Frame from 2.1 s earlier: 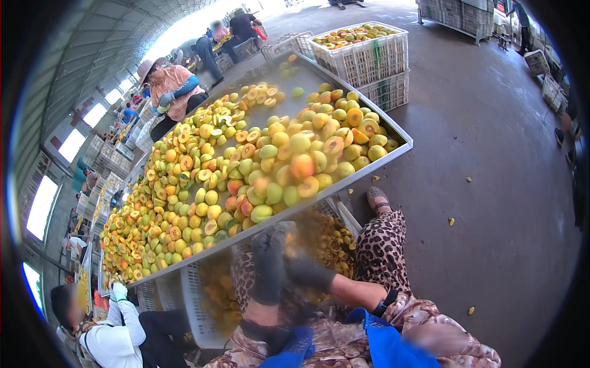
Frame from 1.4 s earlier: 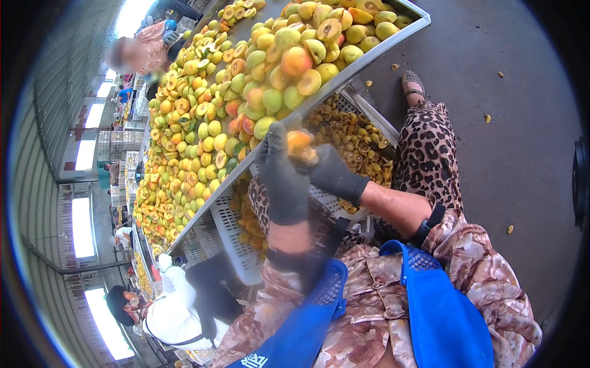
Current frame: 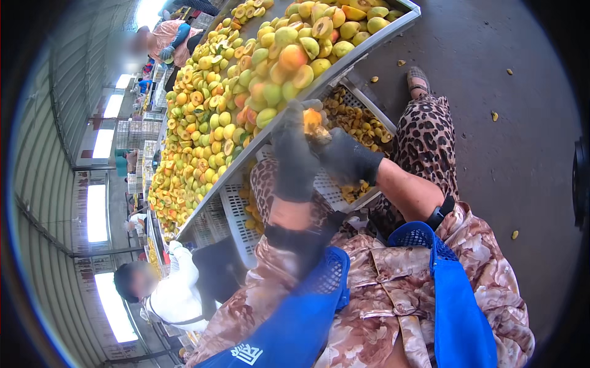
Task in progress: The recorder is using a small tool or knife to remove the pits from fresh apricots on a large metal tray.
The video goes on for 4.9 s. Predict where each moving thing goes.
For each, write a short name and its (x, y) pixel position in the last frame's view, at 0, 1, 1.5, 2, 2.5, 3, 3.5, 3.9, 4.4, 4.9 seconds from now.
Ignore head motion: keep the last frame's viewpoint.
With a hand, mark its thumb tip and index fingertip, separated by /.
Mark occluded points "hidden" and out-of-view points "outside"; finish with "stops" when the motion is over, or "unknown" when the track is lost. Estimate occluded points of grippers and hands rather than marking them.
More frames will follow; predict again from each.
small pitting knife: (321, 135) (325, 135) (323, 158) (306, 164) (317, 152) (302, 146) (305, 147) (302, 147) (310, 162) (309, 163)
orange apricot half: (312, 121) (309, 115) (307, 137) (232, 179) hidden hidden hidden hidden hidden hidden
golden apricot half: hidden hidden hidden hidden hidden (250, 115) (282, 138) (283, 135) (292, 146) hidden
left hand: (292, 104)/(316, 105) (279, 91)/(309, 93) (287, 110)/(315, 117) (210, 171)/(229, 162) (266, 102)/(263, 83) (243, 117)/(254, 102) (252, 126)/(282, 117) (254, 124)/(281, 118) (262, 121)/(290, 134) (254, 119)/(247, 101)
right hand: (310, 155)/(310, 146) (315, 156)/(314, 150) (312, 175)/(304, 162) (301, 183)/(300, 178) (314, 169)/(318, 164) (296, 160)/(299, 158) (294, 158)/(299, 156) (290, 155)/(297, 154) (310, 189)/(307, 186) (308, 176)/(310, 173)

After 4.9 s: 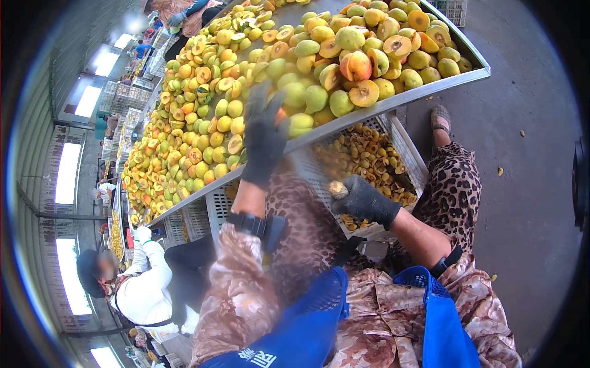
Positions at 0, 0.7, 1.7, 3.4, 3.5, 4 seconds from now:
small pitting knife: (337, 190) (337, 177) (370, 156) (348, 179) (347, 177) (357, 201)
yellow apricot half: hidden (318, 158) (331, 162) (348, 163) (347, 164) (376, 198)
left hand: (281, 121)/(279, 98) (288, 139)/(323, 140) (311, 145)/(335, 140) (328, 146)/(349, 147) (329, 146)/(352, 149) (376, 173)/(381, 174)
right hand: (335, 204)/(336, 200) (328, 193)/(328, 187) (355, 168)/(356, 166) (332, 187)/(329, 183) (336, 198)/(331, 191) (341, 217)/(335, 201)

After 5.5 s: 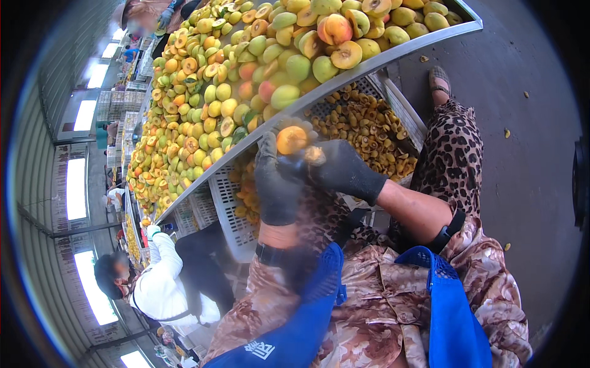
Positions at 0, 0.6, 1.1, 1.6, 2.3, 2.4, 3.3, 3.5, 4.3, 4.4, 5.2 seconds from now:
small pitting knife: (314, 155) (330, 155) (344, 183) (331, 176) (328, 155) (334, 147) (335, 161) (339, 174) (335, 194) (324, 204) (326, 146)
small orange apricot half: (291, 140) (321, 145) (348, 177) hidden hidden hidden hidden hidden hidden hidden hidden
red-blushed apricot half: hidden hidden hidden hidden (302, 121) (315, 119) (322, 147) (329, 156) (325, 177) (286, 171) hidden
green-skinned apricot half: (285, 97) (285, 97) (285, 97) (285, 97) (285, 97) (285, 97) (285, 97) (285, 97) (285, 97) (285, 97) (272, 119)
left hand: (267, 136)/(286, 121) (283, 123)/(315, 129) (337, 135)/(354, 164) (237, 116)/(242, 111) (276, 120)/(297, 108) (287, 119)/(310, 106) (308, 129)/(315, 129) (319, 128)/(326, 134) (293, 138)/(325, 162) (254, 147)/(284, 157) (245, 109)/(267, 102)
right hand: (305, 166)/(311, 163) (311, 162)/(307, 132) (339, 209)/(326, 200) (337, 185)/(339, 181) (320, 166)/(320, 162) (322, 161)/(321, 155) (337, 179)/(338, 180) (344, 205)/(337, 200) (324, 213)/(312, 200) (315, 214)/(314, 208) (320, 161)/(323, 161)

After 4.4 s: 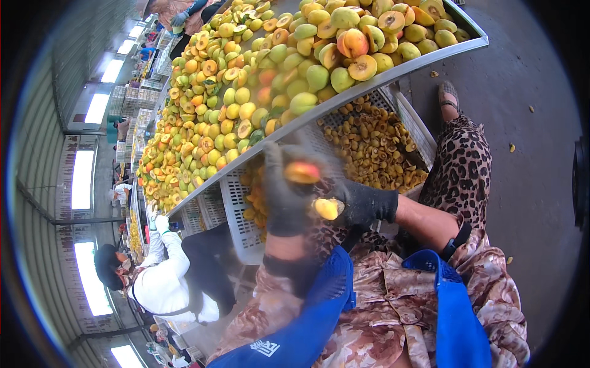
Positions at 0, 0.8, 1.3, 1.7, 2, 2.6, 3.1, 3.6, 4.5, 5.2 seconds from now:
small pitting knife: (336, 207) (340, 153) (340, 161) (344, 157) (347, 165) (350, 172) (342, 199) (348, 167) (381, 115) (452, 101)
green-skinned apricot half: (303, 103) (291, 123) (328, 145) (333, 143) (340, 146) (351, 156) (329, 177) hidden hidden hidden
left hand: (274, 148)/(301, 160) (266, 112)/(287, 107) (304, 126)/(317, 127) (314, 135)/(306, 125) (330, 154)/(320, 127) (331, 120)/(356, 136) (291, 149)/(326, 168) (315, 82)/(303, 72) (351, 126)/(354, 114) (392, 131)/(390, 127)
right hand: (327, 216)/(325, 210) (334, 166)/(337, 166) (328, 167)/(332, 167) (337, 168)/(338, 165) (342, 177)/(343, 176) (332, 189)/(323, 164) (336, 221)/(326, 213) (346, 174)/(347, 169) (364, 139)/(364, 136) (428, 100)/(426, 103)

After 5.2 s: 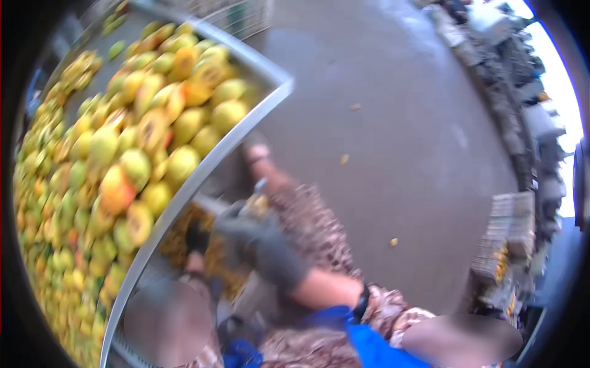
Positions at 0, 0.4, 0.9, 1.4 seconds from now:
small pitting knife: (257, 202) (236, 214) (234, 233) (220, 262)
yellow-green apricot half: hidden hidden (180, 249) (181, 274)
left hand: (213, 209)/(209, 205) (218, 206)/(217, 201) (174, 250)/(187, 227) (153, 273)/(173, 245)
right hand: (227, 223)/(227, 223) (217, 228)/(212, 231) (216, 261)/(219, 259) (206, 279)/(205, 271)

